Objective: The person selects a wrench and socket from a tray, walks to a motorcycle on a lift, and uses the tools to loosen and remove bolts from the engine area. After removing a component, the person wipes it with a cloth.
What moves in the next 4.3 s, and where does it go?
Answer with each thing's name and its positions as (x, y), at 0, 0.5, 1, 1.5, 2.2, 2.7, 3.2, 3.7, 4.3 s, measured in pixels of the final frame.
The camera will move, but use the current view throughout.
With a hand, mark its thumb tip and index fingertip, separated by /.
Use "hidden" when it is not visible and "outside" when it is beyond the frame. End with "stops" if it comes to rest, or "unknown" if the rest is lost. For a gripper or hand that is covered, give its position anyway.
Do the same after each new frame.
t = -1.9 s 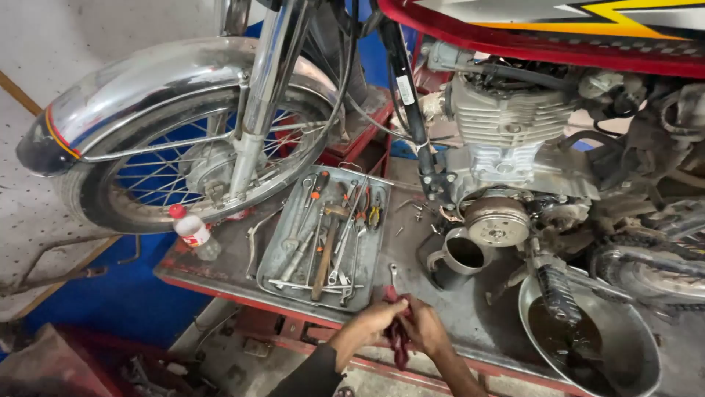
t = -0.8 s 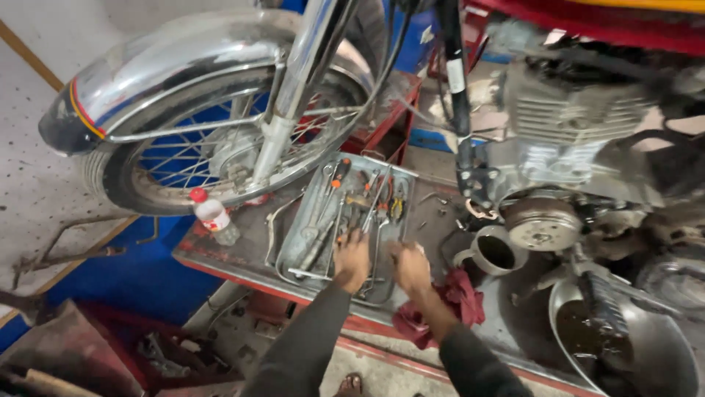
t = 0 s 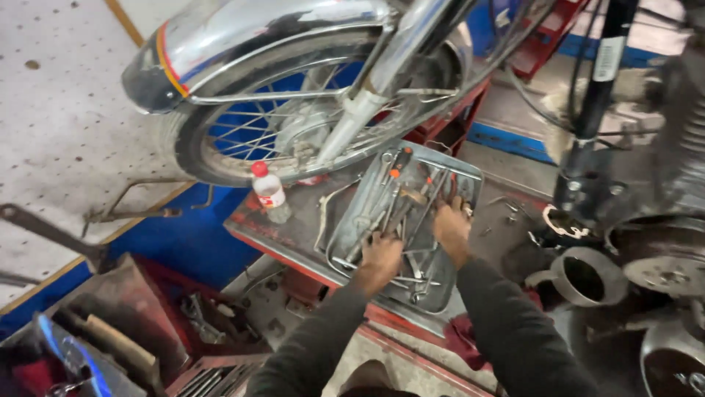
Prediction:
dark red cloth: (471, 336) (471, 336) (471, 336) (471, 336) (471, 336) (501, 318) (499, 314) (480, 291) (480, 291)
small silver combination wrench: (473, 287) (473, 287) (473, 287) (473, 287) hidden hidden (560, 337) (544, 322) (525, 341)
small metal socket tool with thin handle: hidden hidden (473, 237) (488, 263) (483, 273) (520, 309) (599, 358) (555, 385) outside
wooden-handled hammer: (398, 219) (390, 217) (390, 220) (392, 223) (390, 235) stops
left hand: (399, 259)/(398, 248) (399, 256)/(403, 245) (382, 254)/(381, 228) (391, 262)/(382, 238) (484, 352)/(478, 355) (500, 319)/(497, 311) (489, 294)/(487, 291) (481, 291)/(473, 286) (527, 336)/(520, 321)
right hand: (432, 208)/(437, 198) (423, 207)/(433, 192) (475, 206)/(470, 210) (484, 250)/(482, 253) (470, 283)/(485, 280) (505, 303)/(513, 303) (573, 333)/(571, 337) (571, 340)/(569, 348) (561, 373)/(556, 373)

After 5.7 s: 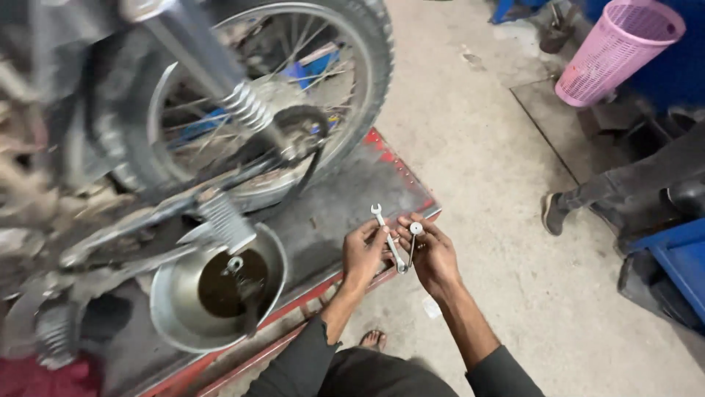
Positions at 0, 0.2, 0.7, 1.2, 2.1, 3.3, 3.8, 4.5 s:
small silver combination wrench: (389, 237) (421, 197) (473, 116) (435, 48) outside (15, 119) outside hidden
small metal socket tool with thin handle: (415, 235) (445, 191) (495, 98) (452, 33) outside (11, 90) outside outside
left hand: (386, 227)/(388, 221) (419, 187)/(418, 182) (471, 102)/(470, 101) (433, 37)/(431, 40) outside (18, 114)/(14, 120) outside outside
right hand: (415, 237)/(410, 215) (445, 193)/(439, 175) (498, 94)/(485, 88) (452, 29)/(443, 31) outside (3, 86)/outside outside outside

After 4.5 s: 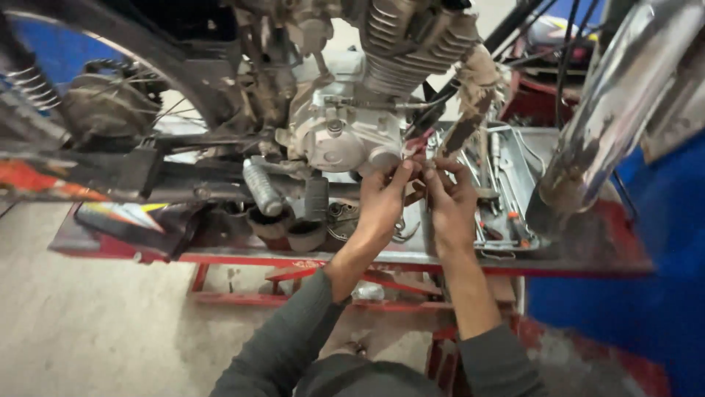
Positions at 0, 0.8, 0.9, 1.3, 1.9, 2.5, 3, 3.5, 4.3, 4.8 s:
small silver combination wrench: hidden hidden hidden hidden (431, 74) (391, 80) (390, 83) (376, 88) (399, 90) (396, 98)
small metal socket tool with thin handle: (428, 169) (424, 139) (423, 136) (421, 119) hidden hidden hidden hidden hidden hidden
left hand: (409, 159)/(418, 160) (397, 145)/(405, 143) (394, 145)/(405, 140) (393, 142)/(396, 129) (443, 61)/(454, 83) (396, 86)/(425, 103) (390, 89)/(419, 109) (380, 96)/(408, 115) (402, 99)/(428, 120) (397, 105)/(423, 124)
right hand: (428, 170)/(435, 158) (401, 157)/(404, 148) (401, 151)/(404, 143) (423, 134)/(423, 131) (457, 90)/(442, 78) outside outside outside (470, 2)/outside outside/(473, 0)

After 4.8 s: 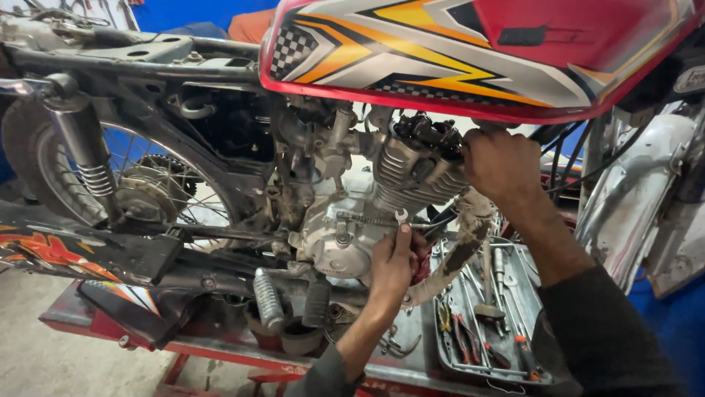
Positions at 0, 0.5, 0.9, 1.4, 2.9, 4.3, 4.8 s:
small silver combination wrench: (402, 221) (401, 221) (407, 220) (420, 218) hidden (472, 153) (473, 156)
left hand: (403, 227)/(426, 246) (402, 229)/(425, 249) (405, 225)/(428, 246) (422, 221)/(438, 239) (419, 235)/(437, 252) (456, 232)/(464, 231) (460, 178)/(470, 210)
right hand: (463, 149)/(471, 149) (467, 154)/(470, 152) (469, 153)/(470, 149) (452, 228)/(458, 224) (470, 147)/(471, 143) (471, 171)/(474, 172) (463, 175)/(470, 197)

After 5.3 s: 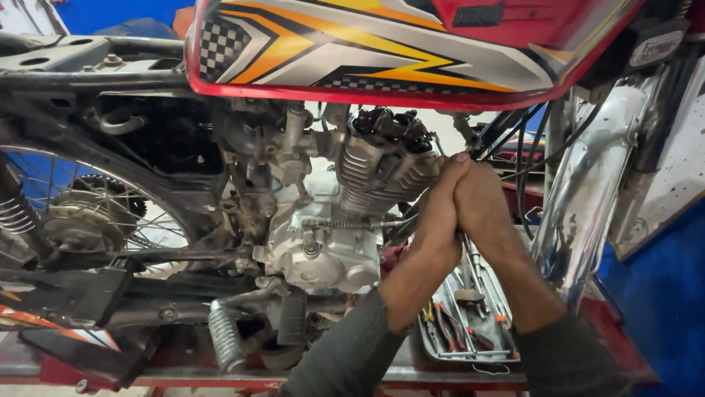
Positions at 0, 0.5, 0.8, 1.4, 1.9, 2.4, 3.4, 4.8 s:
small silver combination wrench: (441, 149) (443, 149) (444, 149) (447, 151) (508, 178) (456, 143) (450, 191) (455, 158)
left hand: (477, 146)/(465, 160) (471, 155)/(462, 162) (474, 155)/(464, 159) (465, 151)/(461, 177) (420, 197)/(428, 212) (430, 129)/(453, 123) (427, 141)/(438, 146) (424, 139)/(442, 127)
right hand: (446, 173)/(448, 192) (442, 164)/(443, 186) (440, 167)/(444, 186) (440, 161)/(437, 176) (502, 169)/(490, 176) (459, 162)/(458, 149) (428, 192)/(429, 180) (460, 170)/(444, 184)

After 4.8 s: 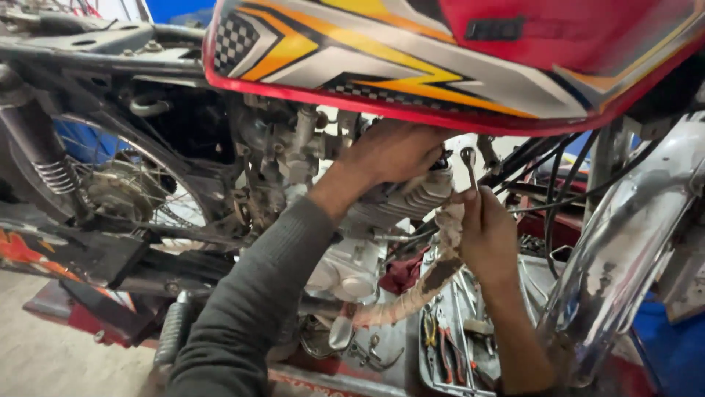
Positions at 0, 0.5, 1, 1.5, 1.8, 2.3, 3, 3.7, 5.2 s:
small silver combination wrench: (471, 176) (467, 162) (463, 161) (459, 159) (460, 160) (461, 156) (457, 167) (458, 164) (495, 196)
small metal socket tool with thin handle: hidden hidden hidden hidden hidden hidden hidden (357, 389) (460, 155)
left hand: (443, 151)/(464, 141) (442, 149)/(467, 146) (444, 149)/(458, 159) (448, 144)/(457, 150) (450, 137)/(454, 145) (449, 140)/(455, 145) (469, 158)/(473, 145) (357, 393)/(372, 391) (445, 157)/(459, 134)
right hand: (474, 191)/(457, 203) (480, 169)/(461, 178) (461, 186)/(468, 176) (458, 166)/(476, 197) (459, 164)/(466, 211) (460, 163)/(471, 208) (460, 173)/(474, 206) (461, 179)/(465, 178) (460, 190)/(452, 192)

